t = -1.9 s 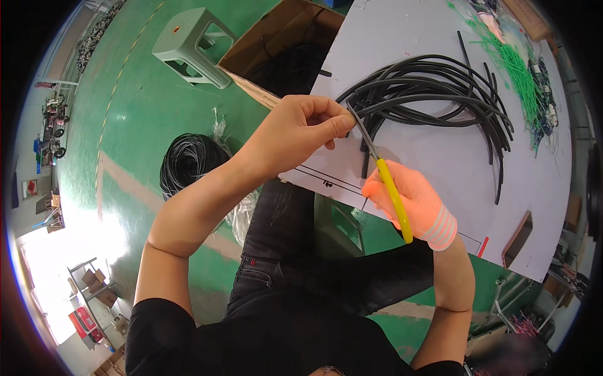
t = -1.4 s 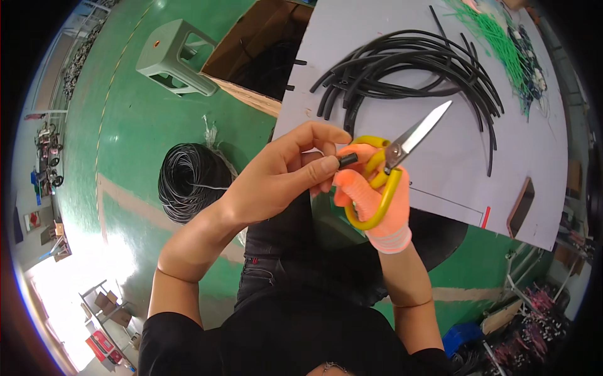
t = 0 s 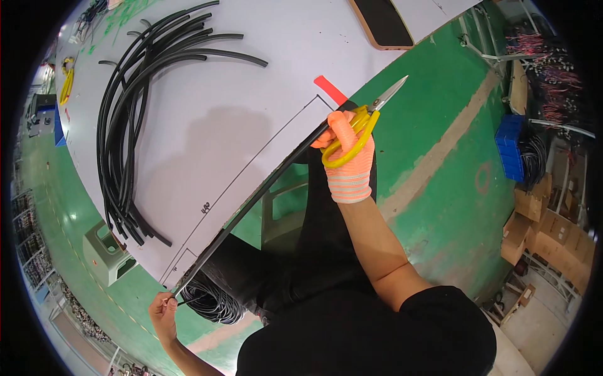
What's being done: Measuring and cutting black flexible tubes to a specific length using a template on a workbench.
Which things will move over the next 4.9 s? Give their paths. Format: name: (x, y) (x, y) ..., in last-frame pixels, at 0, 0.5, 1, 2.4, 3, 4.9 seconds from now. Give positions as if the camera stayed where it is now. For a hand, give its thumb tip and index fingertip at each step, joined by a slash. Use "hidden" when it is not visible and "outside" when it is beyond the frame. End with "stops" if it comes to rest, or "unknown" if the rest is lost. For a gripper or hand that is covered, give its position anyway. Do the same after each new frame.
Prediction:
yellow-handled scissors: (366, 117) (366, 116) (365, 115) outside (146, 235) (346, 108)
black flexible tube: (251, 202) (250, 202) (247, 205) (100, 199) (91, 190) hidden
left hand: (174, 300)/(173, 300) (174, 301)/(173, 300) (174, 300)/(173, 301) (129, 255)/(137, 251) (114, 240)/(125, 231) (181, 311)/(177, 300)
right hand: (335, 118)/(333, 125) (335, 119)/(333, 123) (335, 116)/(332, 119) outside (151, 262)/(168, 241) (280, 114)/(265, 111)

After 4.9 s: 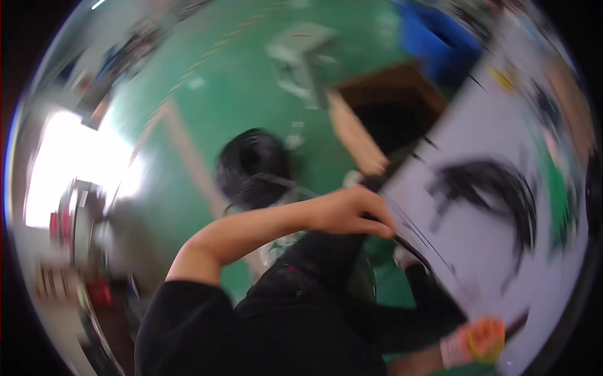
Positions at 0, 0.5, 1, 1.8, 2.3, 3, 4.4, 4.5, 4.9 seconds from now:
yellow-handled scissors: (486, 340) (488, 319) (523, 365) (462, 341) (464, 343) (466, 344) (465, 348) (466, 348) (541, 324)
black flexible tube: (422, 261) (459, 280) (534, 314) (428, 300) (430, 298) (432, 296) (413, 264) (415, 264) (486, 220)
left hand: (386, 238)/(390, 231) (411, 247)/(415, 239) (517, 296)/(518, 281) (356, 255)/(354, 247) (351, 245)/(348, 237) (356, 235)/(352, 227) (363, 207)/(367, 202) (365, 206)/(368, 201) (399, 188)/(396, 190)

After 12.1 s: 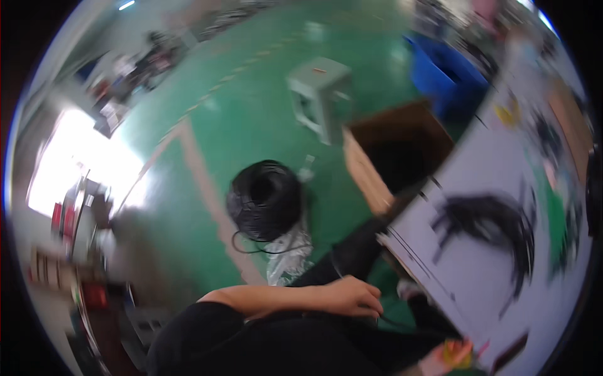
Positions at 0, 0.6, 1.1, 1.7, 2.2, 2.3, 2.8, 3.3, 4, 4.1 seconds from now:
yellow-handled scissors: (458, 353) (461, 361) (463, 363) stops
black flexible tube: (400, 326) (430, 328) (437, 326) (437, 326) (437, 327) (437, 327) (437, 326) (417, 302) (416, 292) (416, 291)
left hand: (375, 316)/(377, 312) (380, 308)/(383, 302) (388, 300)/(389, 293) (386, 296)/(388, 289) (389, 293)/(389, 286) (389, 291)/(390, 285) (392, 291)/(392, 285) (367, 257)/(369, 251) (369, 236)/(373, 232) (369, 236)/(373, 232)
right hand: (465, 350)/(469, 342) (465, 348)/(461, 346) (468, 348)/(464, 347) (469, 348)/(464, 347) (468, 348)/(463, 348) (467, 348)/(463, 348) (466, 348)/(463, 347) (474, 353)/(467, 358) (477, 357)/(473, 356) (477, 357)/(473, 357)

